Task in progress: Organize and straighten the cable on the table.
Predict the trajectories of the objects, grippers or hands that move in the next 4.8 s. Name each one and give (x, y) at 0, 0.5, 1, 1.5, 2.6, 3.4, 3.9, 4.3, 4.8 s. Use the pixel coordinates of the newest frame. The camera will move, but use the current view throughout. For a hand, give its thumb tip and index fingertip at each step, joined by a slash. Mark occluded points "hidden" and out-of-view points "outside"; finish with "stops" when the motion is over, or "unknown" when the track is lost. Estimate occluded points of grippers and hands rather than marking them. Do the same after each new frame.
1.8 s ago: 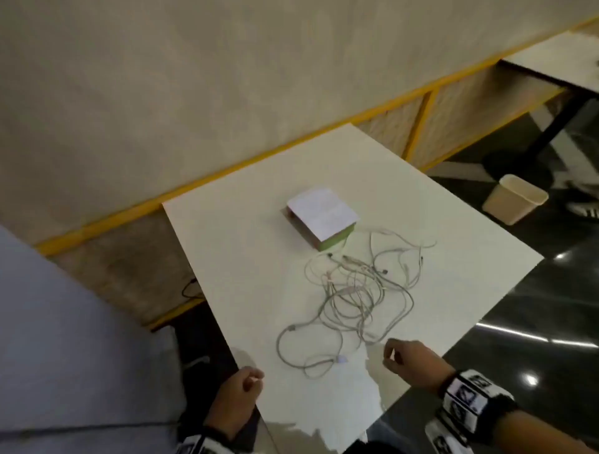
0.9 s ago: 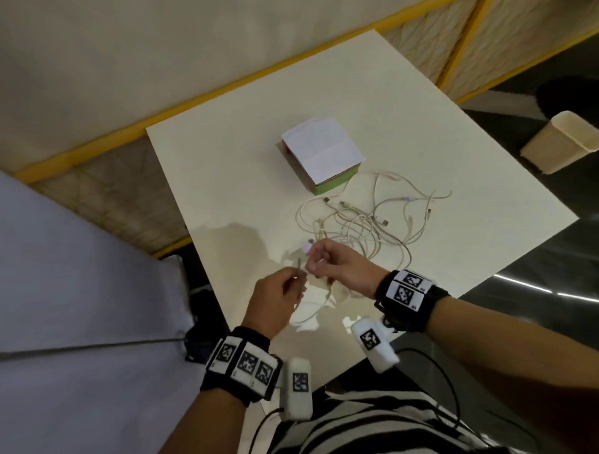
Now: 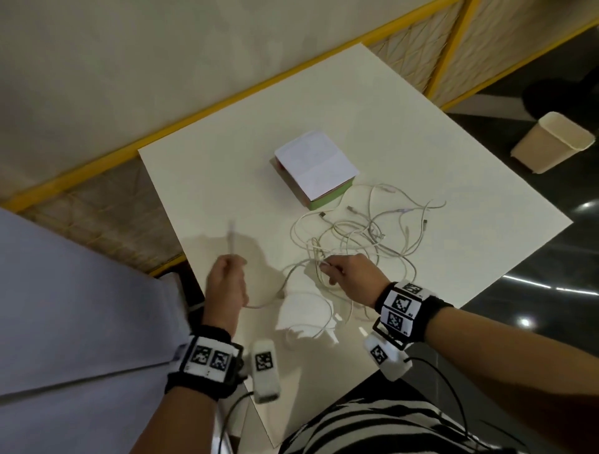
bunch of white cables: (354, 239) (347, 239) (343, 248) (340, 235) (344, 230) (338, 246) (339, 249) (334, 249) (359, 234)
left hand: (238, 256)/(243, 267) (282, 247)/(278, 265) (173, 219)/(184, 232) (309, 247)/(304, 268) (248, 217)/(258, 230) (188, 273)/(194, 271) (193, 278)/(207, 281) (231, 254)/(239, 254) (306, 212)/(314, 224)
right hand: (323, 265)/(328, 276) (299, 279)/(297, 270) (348, 277)/(355, 287) (314, 263)/(314, 265) (276, 253)/(279, 234) (464, 216)/(465, 229) (409, 246)/(404, 234) (360, 254)/(366, 264) (306, 244)/(306, 244)

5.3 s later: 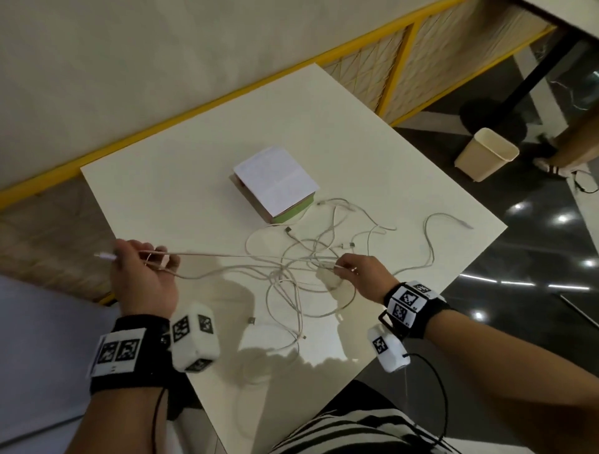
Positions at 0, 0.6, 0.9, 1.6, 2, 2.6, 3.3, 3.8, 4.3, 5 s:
bunch of white cables: (304, 264) (335, 243) (301, 268) (301, 276) (298, 278) (288, 280) (292, 299) (316, 255) (295, 274) (307, 271)
left hand: (129, 239)/(144, 247) (280, 223)/(286, 248) (143, 222)/(170, 229) (115, 287)/(126, 300) (123, 294)/(129, 308) (135, 292)/(139, 306) (253, 263)/(257, 259) (246, 237)/(256, 245) (62, 234)/(95, 235) (85, 292)/(105, 303)
right hand: (336, 267)/(338, 272) (276, 258)/(271, 251) (334, 253)/(346, 262) (388, 268)/(385, 247) (295, 334)/(297, 327) (297, 329)/(305, 333) (260, 264)/(265, 278) (265, 284)/(262, 282) (381, 273)/(400, 287) (410, 225)/(428, 239)

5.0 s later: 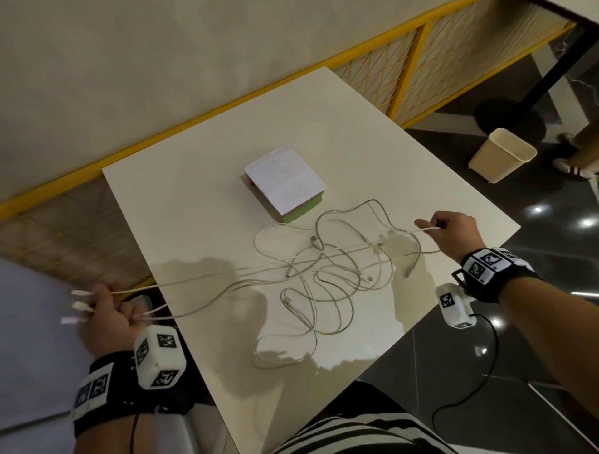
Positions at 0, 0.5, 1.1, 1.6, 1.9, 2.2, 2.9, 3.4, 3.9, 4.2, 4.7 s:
bunch of white cables: (314, 267) (316, 258) (311, 267) (297, 265) (296, 262) (303, 256) (327, 246) (291, 264) (297, 268) (301, 275) (295, 261)
left hand: (104, 283)/(122, 292) (93, 299)/(103, 305) (140, 263)/(145, 261) (136, 264)/(140, 272) (135, 260)/(139, 268) (119, 246)/(135, 267) (212, 210)/(221, 212) (82, 224)/(111, 241) (215, 214)/(218, 232) (220, 213)/(238, 222) (111, 229)/(134, 233)
right hand: (417, 223)/(436, 237) (432, 203)/(440, 216) (418, 222)/(402, 200) (358, 238)/(364, 235) (366, 215)/(366, 218) (389, 155)/(390, 157) (223, 229)/(220, 235) (318, 222)/(331, 231) (266, 211)/(274, 223) (257, 236)/(270, 246) (364, 192)/(371, 209)

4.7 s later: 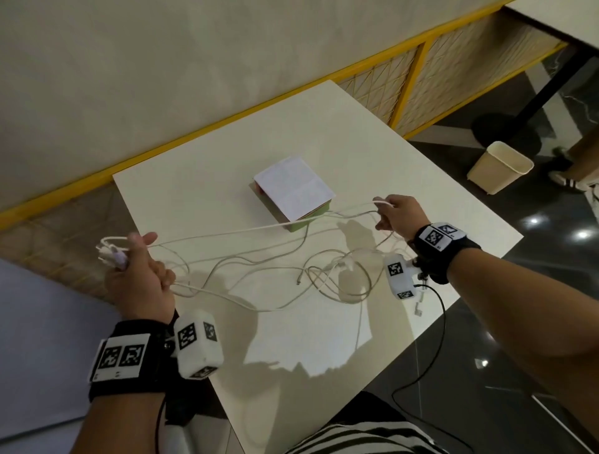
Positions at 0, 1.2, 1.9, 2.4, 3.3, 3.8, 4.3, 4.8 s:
bunch of white cables: (309, 267) (285, 272) (292, 272) (349, 259) (296, 282) (309, 288) (294, 273) (300, 275)
left hand: (131, 232)/(154, 237) (131, 310)/(140, 326) (179, 254)/(188, 263) (230, 245)/(238, 263) (123, 261)/(130, 283) (296, 257)/(293, 260) (196, 255)/(183, 266) (181, 249)/(189, 254)
right hand: (374, 200)/(382, 217) (316, 246)/(308, 243) (321, 212)/(325, 214) (257, 283)/(258, 278) (345, 245)/(362, 255) (295, 243)/(286, 224) (355, 231)/(367, 238) (403, 209)/(413, 217)

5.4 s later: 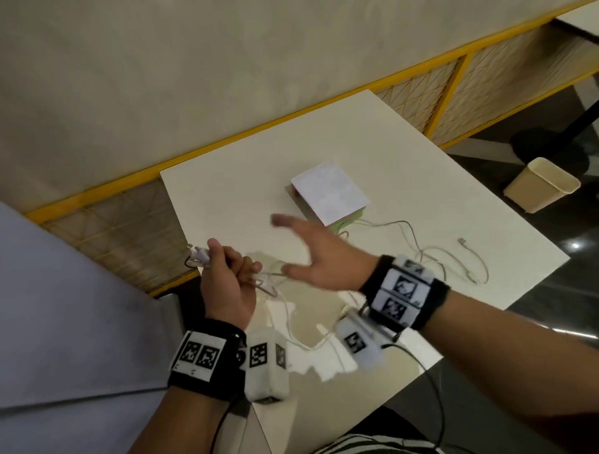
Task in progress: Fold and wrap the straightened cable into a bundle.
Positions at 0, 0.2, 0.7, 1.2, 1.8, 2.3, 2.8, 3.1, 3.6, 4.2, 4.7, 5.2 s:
bunch of white cables: (342, 300) (334, 265) (333, 271) (356, 266) (332, 282) (339, 275) (366, 263) (372, 266) (366, 272) (323, 267) (311, 255) (321, 273)
left hand: (213, 237)/(231, 256) (189, 245)/(212, 264) (217, 275)/(219, 268) (282, 296)/(277, 302) (225, 307)/(209, 325) (248, 315)/(240, 323) (309, 264)/(322, 288) (288, 257)/(316, 265) (267, 264)/(263, 274) (217, 249)/(229, 256) (304, 264)/(323, 287) (287, 252)/(289, 262)
right hand: (283, 266)/(275, 217) (247, 294)/(238, 270) (278, 292)/(294, 302) (287, 297)/(300, 301) (341, 274)/(366, 288) (350, 270)/(366, 284) (325, 263)/(329, 276) (307, 275)/(312, 276) (321, 290)/(334, 300) (367, 267)/(391, 284) (354, 257)/(365, 267) (346, 279)/(356, 287)

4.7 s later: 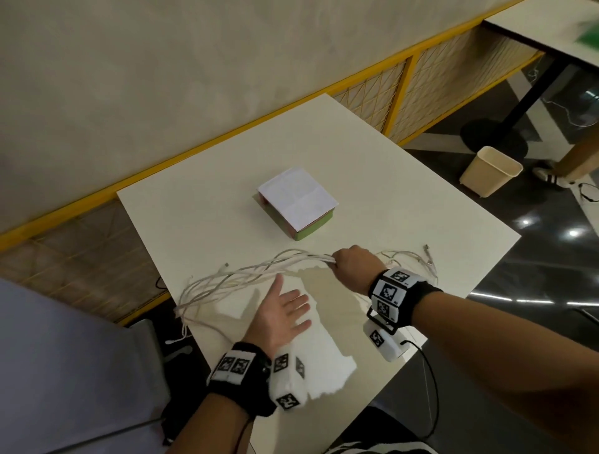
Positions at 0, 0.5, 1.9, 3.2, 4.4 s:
bunch of white cables: (285, 262) (297, 280) (295, 285) (316, 275) (331, 287)
left hand: (279, 273)/(301, 292) (262, 263)/(264, 273) (243, 276)/(241, 281) (201, 274)/(200, 293) (226, 257)/(222, 280)
right hand: (328, 260)/(340, 268) (323, 282)/(334, 289) (404, 295)/(395, 269) (380, 254)/(398, 264) (338, 285)/(361, 296)

